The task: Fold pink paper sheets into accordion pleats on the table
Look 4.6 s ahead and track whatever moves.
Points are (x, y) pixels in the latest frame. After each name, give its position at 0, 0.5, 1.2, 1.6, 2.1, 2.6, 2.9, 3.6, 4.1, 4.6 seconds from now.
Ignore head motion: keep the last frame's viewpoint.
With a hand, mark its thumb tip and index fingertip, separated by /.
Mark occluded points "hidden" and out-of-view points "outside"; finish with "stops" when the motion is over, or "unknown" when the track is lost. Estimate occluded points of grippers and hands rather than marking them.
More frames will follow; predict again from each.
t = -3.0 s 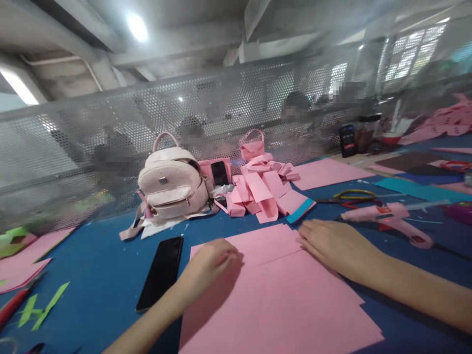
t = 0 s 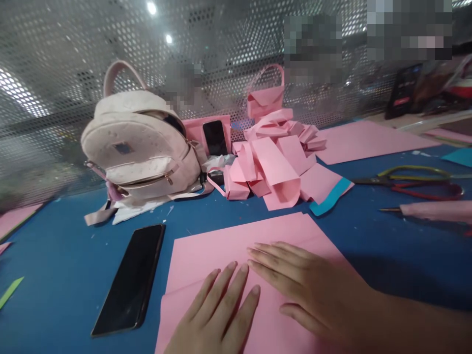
pink paper sheet: (267, 317) (269, 313) (261, 318) (262, 322) (258, 329) (256, 331) (255, 332) (254, 338) outside outside
left hand: (257, 351)/(258, 288) (245, 326)/(270, 304) (232, 318)/(267, 303) (235, 320)/(268, 305) (238, 335)/(262, 308) (236, 333)/(246, 292) (227, 330)/(239, 287) outside/(244, 298) outside/(242, 303) outside
right hand: (282, 303)/(247, 264) (278, 293)/(246, 268) (284, 292)/(246, 278) (285, 302)/(246, 293) (285, 306)/(246, 296) (289, 300)/(247, 287) (287, 295)/(246, 283) (288, 308)/(243, 288) (285, 312)/(239, 293) (282, 323)/(248, 312)

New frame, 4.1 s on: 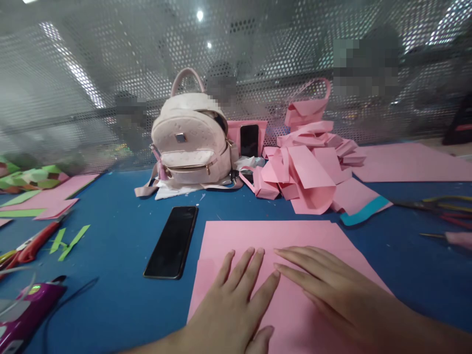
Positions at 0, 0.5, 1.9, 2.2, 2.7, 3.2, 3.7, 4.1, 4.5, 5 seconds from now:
pink paper sheet: (289, 313) (304, 340) (276, 284) (274, 285) (273, 289) (276, 291) stops
left hand: (275, 334)/(280, 272) (262, 339)/(273, 304) unknown
right hand: (314, 292)/(277, 265) (317, 290)/(285, 279) (292, 278)/(256, 250) (288, 279)/(255, 249) (287, 280)/(255, 250) (286, 279)/(252, 253) (287, 282)/(255, 254) (288, 284)/(255, 255) (290, 283)/(255, 254) (285, 279)/(263, 249)

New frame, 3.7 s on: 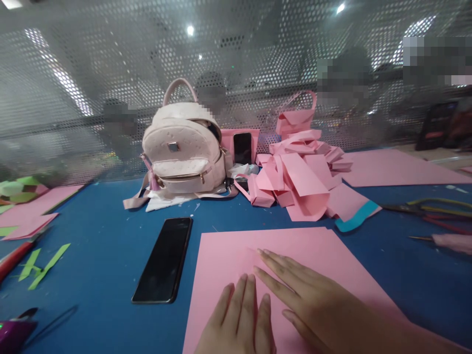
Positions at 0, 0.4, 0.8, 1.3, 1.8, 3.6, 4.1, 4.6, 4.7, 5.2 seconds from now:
pink paper sheet: (280, 313) (278, 312) (278, 312) (279, 312) (280, 312) (325, 351) outside outside outside outside
left hand: (258, 319)/(267, 297) (250, 311)/(262, 292) (271, 320)/(263, 286) (275, 329)/(274, 288) (279, 329)/(270, 290) outside/(276, 298) outside/(282, 302) (276, 341)/(293, 313) (278, 331)/(297, 315) (248, 265)/(277, 248)
right hand: (290, 300)/(255, 270) (291, 301)/(255, 272) (293, 300)/(255, 271) (287, 295)/(263, 265) (287, 299)/(260, 267) unknown

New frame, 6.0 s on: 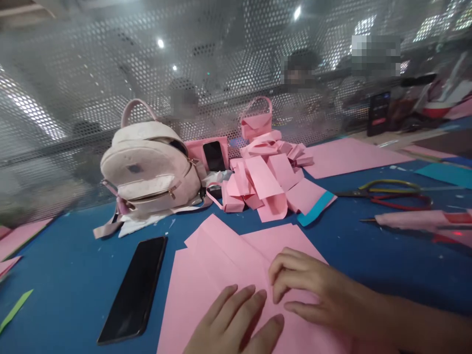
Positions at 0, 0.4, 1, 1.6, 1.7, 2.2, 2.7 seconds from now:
pink paper sheet: (262, 287) (269, 292) (272, 318) (256, 315) (257, 315) (260, 317) (261, 321)
left hand: (271, 340)/(281, 315) (297, 353)/(311, 339) outside outside outside outside outside
right hand: (286, 310)/(278, 308) (289, 301)/(284, 298) (286, 302)/(292, 311) outside outside outside outside

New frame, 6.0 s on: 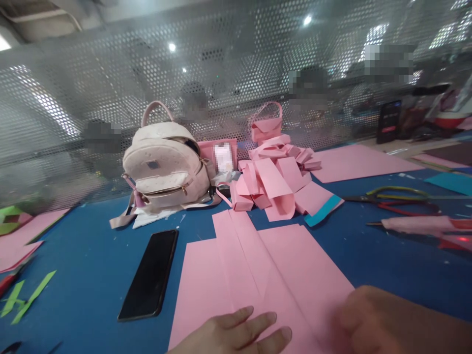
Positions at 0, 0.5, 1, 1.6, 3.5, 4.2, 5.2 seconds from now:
pink paper sheet: (262, 290) (265, 306) (267, 308) (266, 308) (269, 320) (274, 309) (275, 335)
left hand: outside/(286, 344) outside/(290, 344) outside/(293, 350) outside unknown

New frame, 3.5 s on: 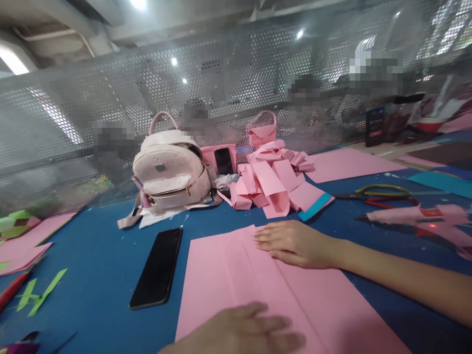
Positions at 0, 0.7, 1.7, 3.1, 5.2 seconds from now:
right hand: (270, 254)/(253, 249) (264, 249)/(248, 229) (266, 244)/(255, 211) (245, 223)/(236, 208) (240, 227)/(235, 226)

